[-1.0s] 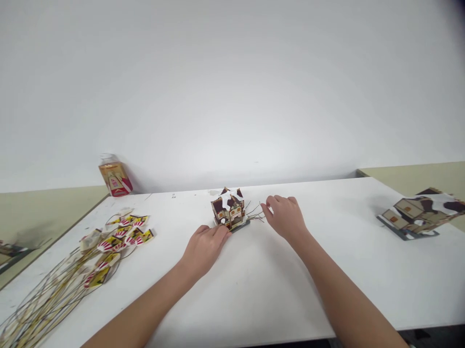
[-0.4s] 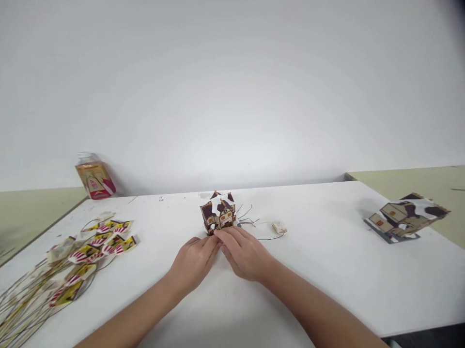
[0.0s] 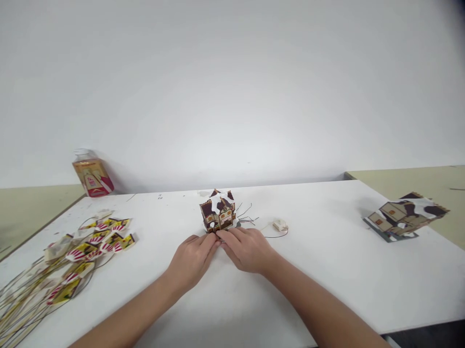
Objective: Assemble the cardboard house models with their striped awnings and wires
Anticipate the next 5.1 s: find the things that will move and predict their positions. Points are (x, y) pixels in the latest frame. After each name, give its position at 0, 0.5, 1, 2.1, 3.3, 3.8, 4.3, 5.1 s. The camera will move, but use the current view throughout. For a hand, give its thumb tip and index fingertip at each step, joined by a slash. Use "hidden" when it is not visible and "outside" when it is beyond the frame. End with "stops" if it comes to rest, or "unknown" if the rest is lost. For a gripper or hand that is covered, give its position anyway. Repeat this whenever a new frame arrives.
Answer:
left hand: (216, 242)/(216, 246) (213, 237)/(213, 241) (215, 242)/(217, 245) (215, 243)/(219, 240) (214, 240)/(221, 238) (212, 238)/(217, 238) stops
right hand: (224, 243)/(220, 234) (234, 230)/(232, 228) (226, 241)/(218, 234) (227, 239)/(224, 241) (228, 235)/(228, 240) (229, 233)/(228, 236) (229, 232)/(227, 234) (226, 235)/(224, 237)

